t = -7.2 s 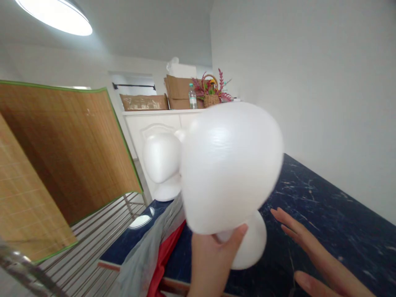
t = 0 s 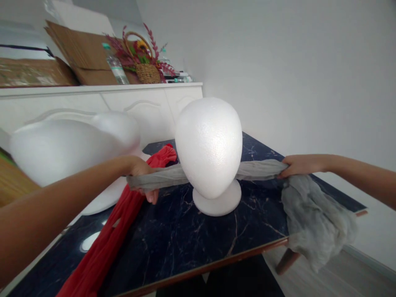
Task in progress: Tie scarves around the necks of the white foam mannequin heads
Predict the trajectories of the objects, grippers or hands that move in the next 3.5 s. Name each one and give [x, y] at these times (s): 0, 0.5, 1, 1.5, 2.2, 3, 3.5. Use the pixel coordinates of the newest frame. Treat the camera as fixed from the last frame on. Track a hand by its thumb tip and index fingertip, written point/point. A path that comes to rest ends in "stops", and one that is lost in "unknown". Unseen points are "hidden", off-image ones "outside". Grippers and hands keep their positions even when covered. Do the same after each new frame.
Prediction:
grey scarf: [266, 171] [223, 238] [199, 247] [205, 239] [199, 233] [201, 213] [191, 210]
right hand: [277, 176]/[283, 179] [222, 210]/[219, 206] [198, 213]/[194, 206] [211, 232]/[211, 227] [225, 223]/[227, 220] [243, 212]/[236, 208] [240, 207]/[242, 205]

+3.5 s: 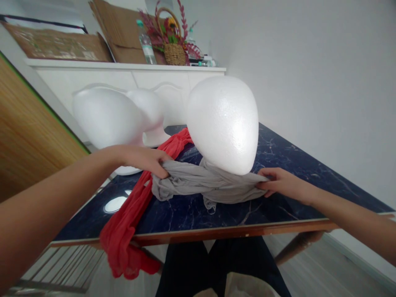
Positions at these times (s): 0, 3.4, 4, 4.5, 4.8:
grey scarf: [209, 183] [242, 201] [258, 196] [297, 170] [272, 167]
white foam mannequin head: [223, 130] [223, 130] [249, 129] [285, 92] [252, 111]
left hand: [163, 178]/[174, 181] [196, 216]/[198, 198] [245, 171]/[224, 139] [266, 135]/[243, 125] [254, 123]/[240, 115]
right hand: [255, 187]/[257, 186] [258, 175]/[252, 177] [246, 169]/[249, 146] [267, 120]/[281, 104] [250, 134]/[259, 126]

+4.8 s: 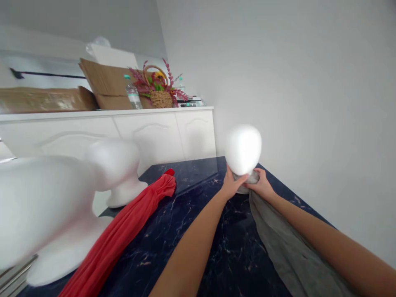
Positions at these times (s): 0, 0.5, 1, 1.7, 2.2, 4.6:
grey scarf: [278, 235] [276, 211] [293, 196] [250, 171] [250, 171] hidden
coral red scarf: [121, 233] [121, 233] [121, 233] [121, 233] [121, 233] [164, 204]
white foam mannequin head: [243, 154] [252, 147] stops
white foam mannequin head: [43, 214] [43, 214] [43, 214] [43, 214] hidden [231, 215]
left hand: [246, 174]/[229, 160] [257, 174]/[237, 157] [252, 173]/[238, 161] [132, 235]/[110, 194] unknown
right hand: [243, 185]/[253, 171] [252, 168]/[256, 156] [301, 181]/[296, 181] [282, 234]/[274, 223] outside/[225, 277] unknown

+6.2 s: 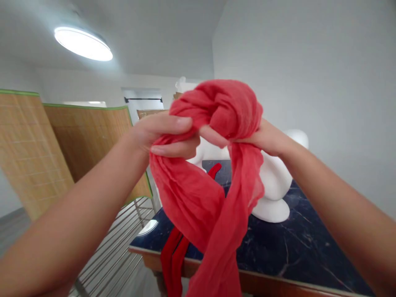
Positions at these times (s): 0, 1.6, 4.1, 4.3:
coral red scarf: [220, 157] [273, 183] [258, 219] [257, 221]
left hand: [183, 112]/[196, 138] [233, 74]/[241, 105] unknown
right hand: [228, 137]/[228, 127] [280, 175]/[272, 176] [261, 211]/[258, 197] [267, 216]/[264, 206]

